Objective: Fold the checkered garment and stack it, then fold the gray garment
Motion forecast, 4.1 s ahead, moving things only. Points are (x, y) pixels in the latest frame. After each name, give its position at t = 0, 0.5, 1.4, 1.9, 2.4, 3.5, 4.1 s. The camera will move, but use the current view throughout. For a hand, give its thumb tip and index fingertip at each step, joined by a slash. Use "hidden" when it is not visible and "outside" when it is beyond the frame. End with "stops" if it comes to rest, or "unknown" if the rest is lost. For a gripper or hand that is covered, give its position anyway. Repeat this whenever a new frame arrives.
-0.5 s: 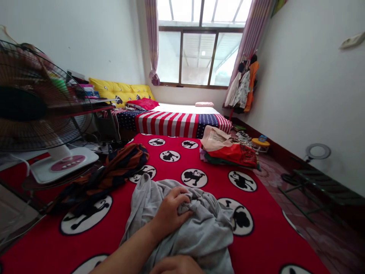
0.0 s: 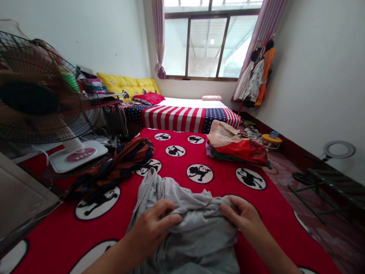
gray garment: (187, 225) (196, 223) (188, 239) (183, 233) (179, 239) (171, 231) (178, 244)
left hand: (165, 219)/(181, 218) (158, 223)/(161, 232) (186, 211)/(192, 200) (161, 184)/(161, 185) (180, 207)/(182, 212) unknown
right hand: (223, 203)/(225, 210) (250, 194)/(248, 190) (210, 218)/(207, 205) (235, 206)/(236, 213) (219, 227)/(223, 237) (212, 217)/(210, 207) (206, 208)/(203, 199)

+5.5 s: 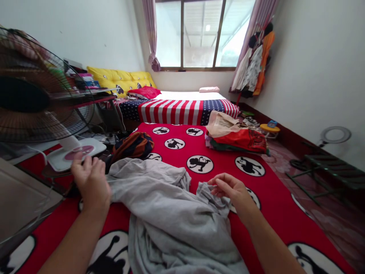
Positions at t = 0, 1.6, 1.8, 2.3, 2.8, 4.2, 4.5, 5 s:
gray garment: (171, 213) (176, 217) (175, 204) (174, 199) (164, 194) (165, 198) (159, 192) (159, 198)
left hand: (104, 158)/(85, 150) (175, 192)/(174, 191) (187, 217)/(192, 210) (182, 227)/(189, 231) (131, 162)/(127, 158) (170, 188)/(174, 189) (173, 201)/(182, 202) (171, 203)/(183, 194)
right hand: (214, 179)/(214, 182) (201, 201)/(206, 205) (207, 188)/(213, 197) (215, 187)/(221, 191) (221, 180)/(217, 182) (218, 192)/(215, 198) (209, 191)/(206, 186) (210, 205)/(204, 202)

